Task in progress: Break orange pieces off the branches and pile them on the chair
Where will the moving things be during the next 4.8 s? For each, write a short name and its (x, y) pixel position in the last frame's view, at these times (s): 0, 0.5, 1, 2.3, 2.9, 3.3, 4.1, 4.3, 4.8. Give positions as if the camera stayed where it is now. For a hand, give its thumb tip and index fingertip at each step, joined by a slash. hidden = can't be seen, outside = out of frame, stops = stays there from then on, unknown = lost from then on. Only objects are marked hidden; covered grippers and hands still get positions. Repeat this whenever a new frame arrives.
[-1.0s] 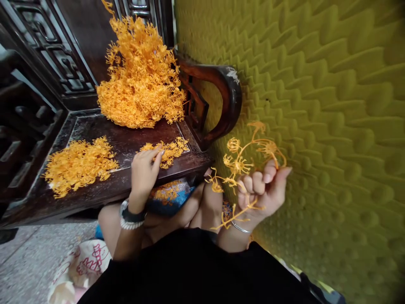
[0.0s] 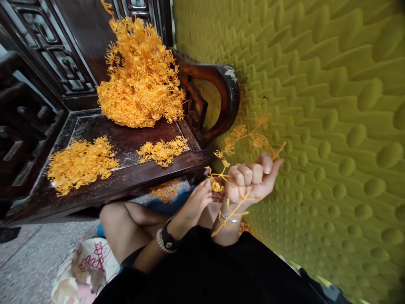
orange plastic branch: (237, 169) (245, 180) (250, 188) (241, 183) (241, 202) (256, 187) hidden hidden hidden
small orange flower piece: hidden hidden hidden hidden hidden (137, 246) (174, 193) (179, 194) (177, 193)
left hand: (210, 179)/(220, 185) (216, 216)/(209, 225) (204, 236)/(197, 242) (190, 226)/(189, 253) (183, 244)/(178, 275) (139, 244)/(146, 261) (179, 197)/(186, 200) (173, 192)/(188, 209) (189, 202)/(180, 204)
right hand: (279, 159)/(267, 174) (286, 167)/(279, 185) (313, 167)/(289, 192) (288, 155)/(270, 176) (291, 169)/(268, 193) (339, 165)/(299, 188) (219, 222)/(226, 235) (201, 188)/(192, 184) (185, 183)/(184, 185)

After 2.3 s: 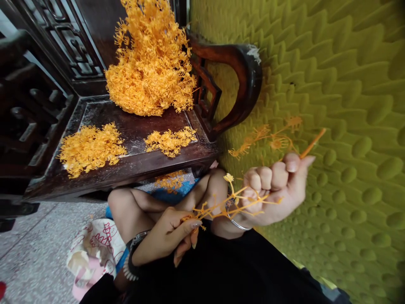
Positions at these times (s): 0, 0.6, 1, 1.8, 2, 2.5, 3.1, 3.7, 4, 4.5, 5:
orange plastic branch: (256, 179) (255, 199) (275, 184) hidden hidden hidden hidden hidden hidden hidden hidden
small orange flower piece: hidden hidden (143, 232) (181, 184) (187, 185) (185, 184) (186, 190) (184, 186) (188, 193) (184, 178) (187, 186)
left hand: (196, 218)/(194, 244) (188, 235)/(181, 263) (145, 230)/(151, 247) (186, 189)/(193, 192) (182, 183)/(195, 201) (197, 194)/(187, 195) (183, 190)/(183, 210) (182, 177)/(169, 203) (186, 180)/(175, 207) (187, 176)/(179, 196) (193, 180)/(179, 198)
right hand: (317, 151)/(293, 173) (326, 166)/(290, 192) (395, 165)/(330, 189) (223, 216)/(229, 229) (209, 182)/(200, 177) (194, 175)/(193, 177) (198, 175)/(199, 186) (199, 184)/(199, 189) (205, 188)/(205, 197) (191, 184)/(187, 176) (190, 191)/(199, 203)

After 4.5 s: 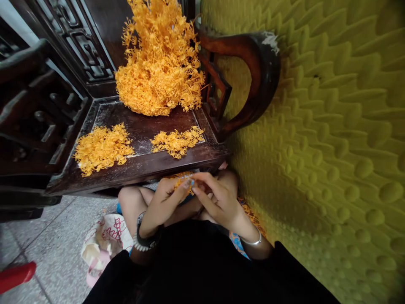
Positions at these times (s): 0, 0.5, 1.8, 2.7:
small orange flower piece: (187, 183) (191, 191) (189, 214) (180, 135)
left hand: (190, 181)/(182, 201) (197, 186)/(183, 203) (183, 200)/(173, 219) (187, 137)/(184, 130)
right hand: (195, 190)/(190, 181) (193, 198)/(203, 211) (213, 191)/(216, 207) unknown

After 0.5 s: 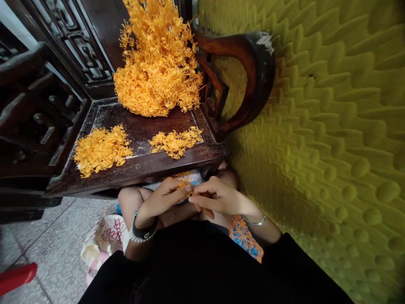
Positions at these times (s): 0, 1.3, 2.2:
small orange flower piece: (187, 191) (185, 213) (177, 135)
left hand: (193, 186)/(180, 203) (179, 200)/(170, 219) (185, 136)/(181, 130)
right hand: (189, 198)/(200, 210) (209, 191)/(212, 206) unknown

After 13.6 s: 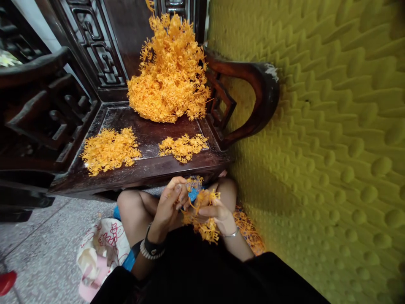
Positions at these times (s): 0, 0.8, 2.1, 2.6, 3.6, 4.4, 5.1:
orange plastic branch: (202, 215) (200, 215) (197, 201) (202, 210) (215, 199) (213, 210) (205, 218)
left hand: (180, 183)/(185, 186) (190, 191)/(187, 209) (186, 186)/(185, 199) (170, 179)/(171, 195) (193, 141)/(192, 134) (189, 198)/(196, 197) (192, 193)/(190, 203)
right hand: (197, 208)/(201, 212) (194, 211)/(208, 218) (185, 203)/(193, 200) (212, 173)/(208, 188) (227, 163)/(227, 174) (225, 180)/(226, 187) (214, 188)/(209, 189)

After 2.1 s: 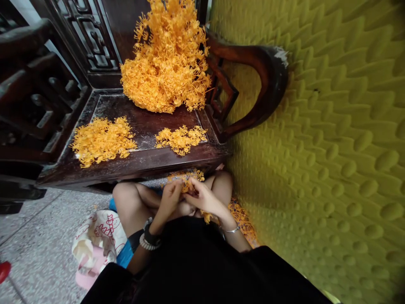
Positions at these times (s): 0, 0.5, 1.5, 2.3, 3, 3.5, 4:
orange plastic branch: (195, 193) (199, 202) (213, 191) (212, 203) (203, 210) (203, 208) (254, 196)
left hand: (184, 178)/(182, 191) (167, 171)/(168, 187) (191, 132)/(191, 124) (187, 190)/(194, 189) (190, 185)/(187, 195) (203, 191)/(201, 198) (117, 184)/(133, 187)
right hand: (182, 195)/(191, 192) (210, 165)/(206, 180) (227, 155)/(226, 166) (225, 172)/(226, 179) (213, 180)/(207, 182) (205, 180)/(198, 179) (274, 177)/(270, 173)

